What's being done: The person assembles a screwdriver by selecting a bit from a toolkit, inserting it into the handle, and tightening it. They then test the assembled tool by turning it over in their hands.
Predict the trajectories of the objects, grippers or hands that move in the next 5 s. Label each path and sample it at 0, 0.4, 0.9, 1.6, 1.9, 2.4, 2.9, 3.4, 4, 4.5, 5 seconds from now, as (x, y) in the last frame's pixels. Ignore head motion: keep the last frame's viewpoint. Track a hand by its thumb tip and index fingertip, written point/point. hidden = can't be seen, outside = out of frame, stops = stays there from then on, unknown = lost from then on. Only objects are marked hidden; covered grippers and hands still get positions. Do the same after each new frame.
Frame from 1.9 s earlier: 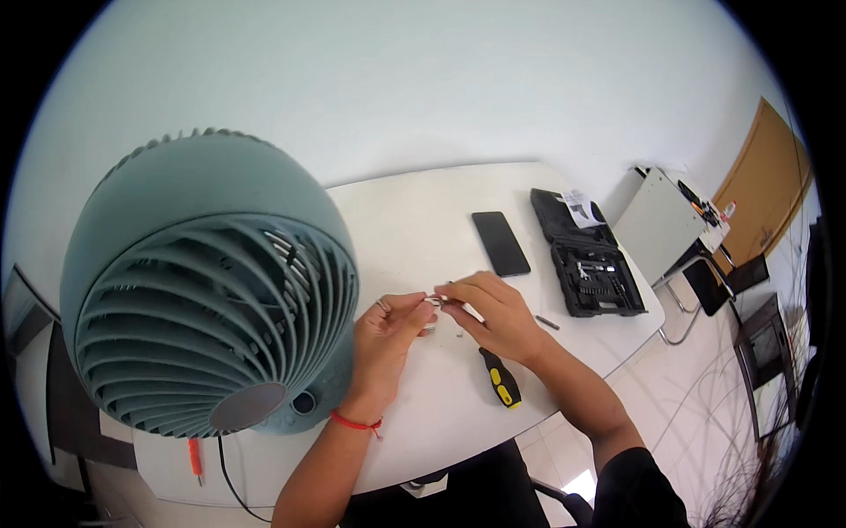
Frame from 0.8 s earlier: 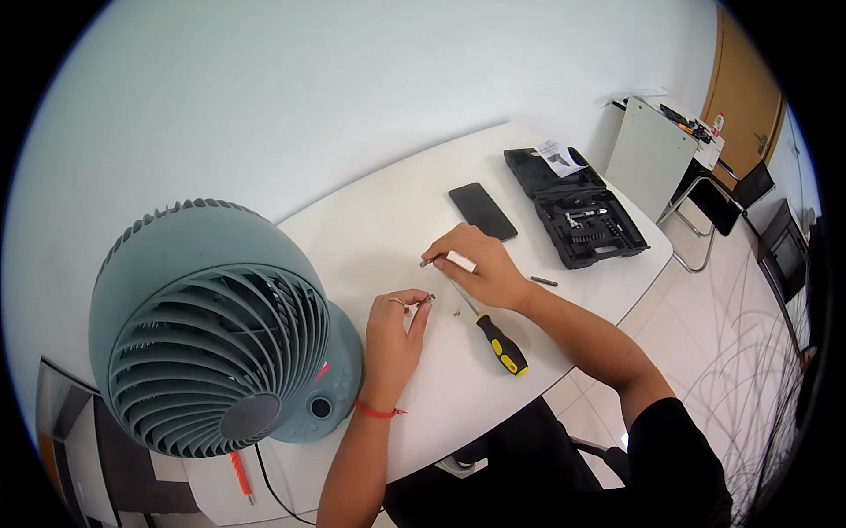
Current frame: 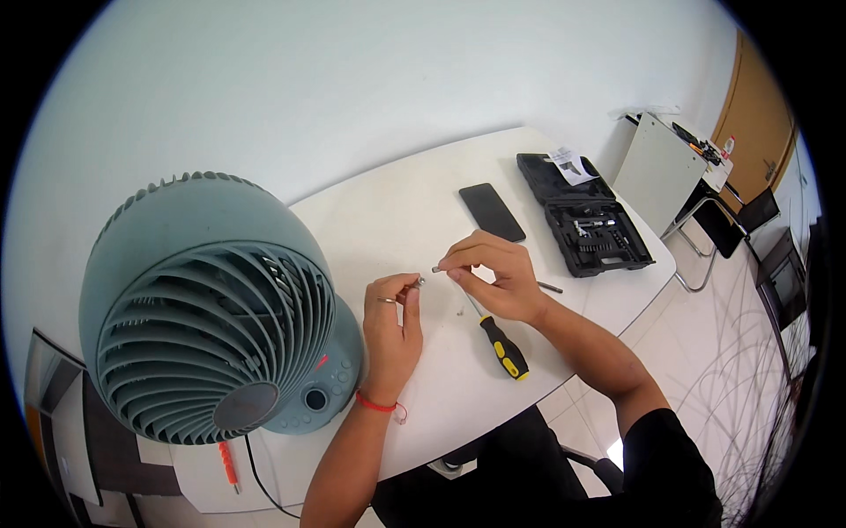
small metal collar: (420, 280) (426, 282) (425, 282) (420, 288) (419, 288) (424, 287) (440, 290) (445, 295) stops
left hand: (416, 292)/(417, 278) (417, 291)/(422, 277) (418, 293)/(420, 279) (419, 294)/(418, 277) (421, 294)/(417, 277) (422, 294)/(418, 277) (439, 302)/(432, 283) (444, 304)/(433, 288) stops
right hand: (458, 272)/(448, 263) (458, 275)/(446, 268) (459, 277)/(441, 261) (455, 284)/(440, 265) (455, 282)/(439, 263) (452, 277)/(445, 248) (447, 278)/(446, 273) (449, 276)/(454, 276) (447, 288)/(453, 286) (447, 292)/(453, 288) (452, 280)/(456, 279)

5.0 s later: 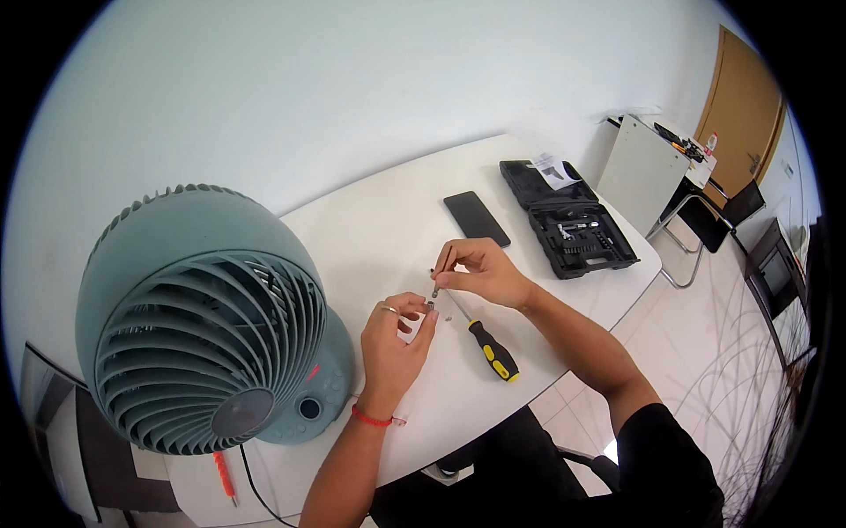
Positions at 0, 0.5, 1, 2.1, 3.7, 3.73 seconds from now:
long thin screwdriver bit: (440, 276) (442, 259) (440, 253) (438, 255) (423, 276) (422, 275)
right hand: (438, 287)/(442, 286) (439, 272)/(443, 273) (441, 264)/(441, 260) (439, 259)/(442, 257) (430, 286)/(431, 277) (430, 287)/(431, 278)

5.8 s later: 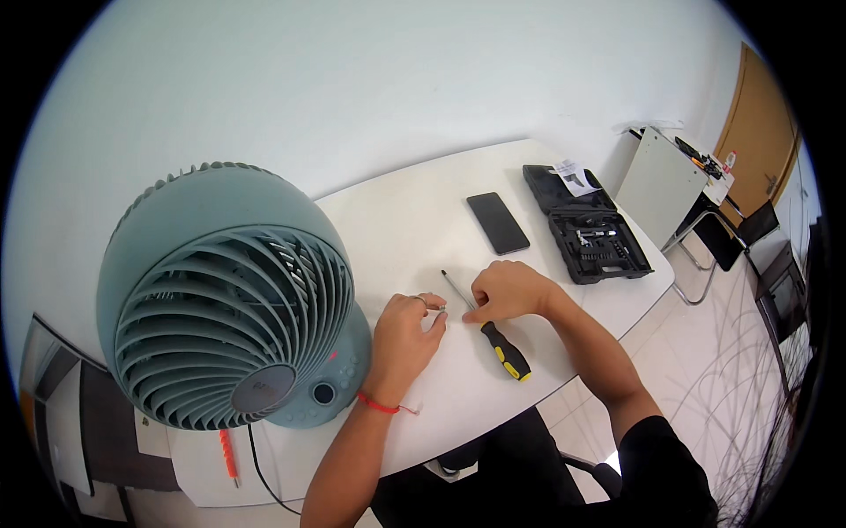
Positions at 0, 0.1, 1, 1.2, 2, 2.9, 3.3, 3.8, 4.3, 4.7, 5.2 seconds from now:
black and yellow screwdriver: (492, 331) (492, 331) (492, 331) (492, 331) (489, 331) (494, 330) (494, 329) (493, 330) (490, 331) (481, 324) (478, 285)
small metal collar: (443, 312) (442, 313) hidden hidden (416, 309) stops
left hand: (440, 317)/(439, 307) (440, 319)/(439, 309) (443, 324)/(441, 314) (439, 315)/(433, 306) (516, 372)/(506, 336) (515, 375)/(511, 337) (514, 376)/(511, 339) (515, 375)/(509, 338) (515, 373)/(506, 336) (509, 366)/(498, 330) (502, 359)/(502, 321)
right hand: (471, 319)/(496, 310) (471, 318)/(493, 309) (469, 312)/(464, 305) (462, 316)/(457, 308) (445, 257)/(445, 260) (449, 249)/(446, 253) (448, 253)/(444, 255) (448, 260)/(441, 254) (447, 266)/(445, 258) (455, 302)/(464, 295) (456, 279)/(457, 284)

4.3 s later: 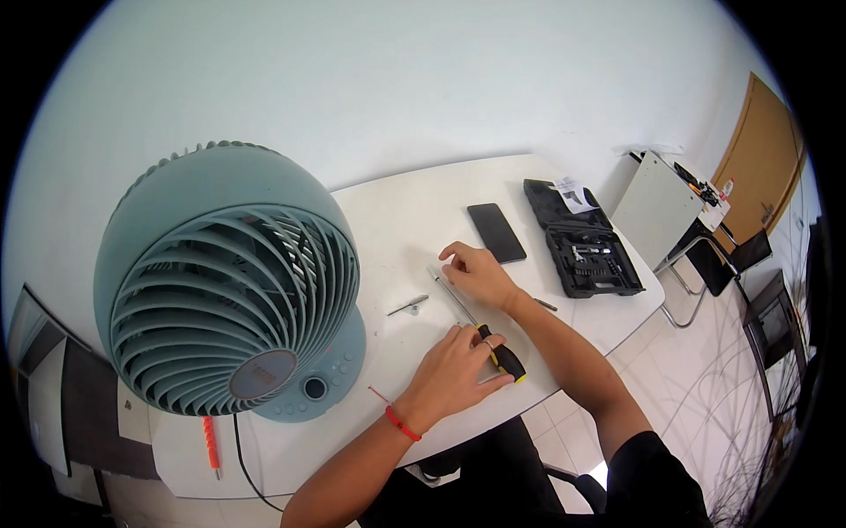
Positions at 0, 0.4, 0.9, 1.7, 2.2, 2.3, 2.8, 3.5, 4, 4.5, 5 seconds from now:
black and yellow screwdriver: (486, 335) (478, 328) (476, 291) (504, 292) (506, 287) (507, 285) (502, 278) (494, 279) stops
long thin screwdriver bit: (408, 305) (408, 305) (408, 305) (408, 305) (412, 300) (412, 299) (412, 292) (410, 291) (412, 293) (414, 297) (433, 298)
left hand: (507, 378)/(501, 342) (502, 371)/(493, 335) (495, 364)/(498, 327) (481, 358)/(488, 345) (457, 347)/(458, 346) (455, 347)/(455, 346) (482, 370)/(478, 368) (484, 370)/(491, 359) stops
right hand: (447, 270)/(444, 263) (452, 306)/(461, 300) (455, 283)/(456, 289) (493, 295)/(497, 300) (496, 290)/(499, 296) (497, 289)/(499, 295) (493, 282)/(496, 287) (486, 283)/(486, 286) stops

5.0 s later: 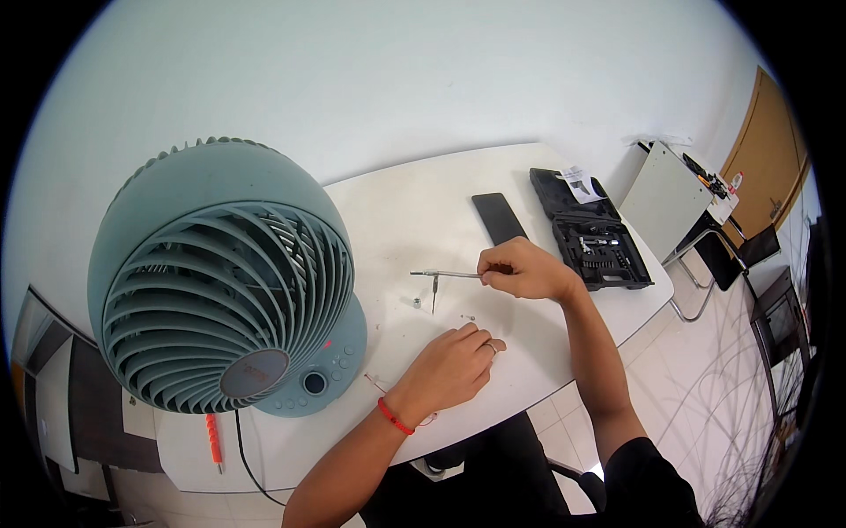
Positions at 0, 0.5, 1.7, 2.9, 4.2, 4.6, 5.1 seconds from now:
black and yellow screwdriver: (497, 275) (521, 256) (554, 292) (533, 281) (513, 285) (517, 274) (488, 305)
small metal collar: (416, 301) hidden hidden hidden hidden (427, 281) (440, 280)
small silver screw: (471, 317) (471, 317) (471, 317) (449, 292) (441, 292) hidden hidden
left hand: (487, 364)/(492, 355) (439, 319)/(443, 299) (441, 326)/(447, 310) (446, 302)/(445, 291) (435, 293)/(434, 284) (422, 284)/(423, 276) (432, 288)/(435, 275)
right hand: (489, 279)/(491, 279) (507, 259)/(507, 261) (539, 299)/(539, 304) (523, 286)/(520, 293) (497, 288)/(494, 295) (500, 268)/(503, 275) (473, 284)/(473, 278)

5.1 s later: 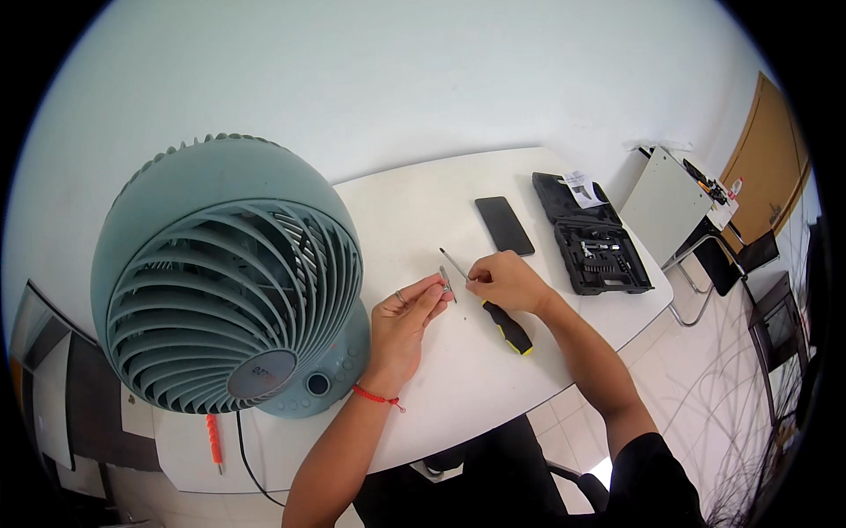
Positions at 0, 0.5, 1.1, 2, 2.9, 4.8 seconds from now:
black and yellow screwdriver: (492, 308) (485, 323) stops
left hand: (434, 290)/(438, 277) (435, 288)/(429, 279) (445, 295)/(435, 280) stops
right hand: (474, 287)/(475, 281) (457, 291)/(444, 274) (461, 298)/(450, 290) (465, 286)/(462, 277) (468, 291)/(462, 283) (462, 285)/(461, 278)

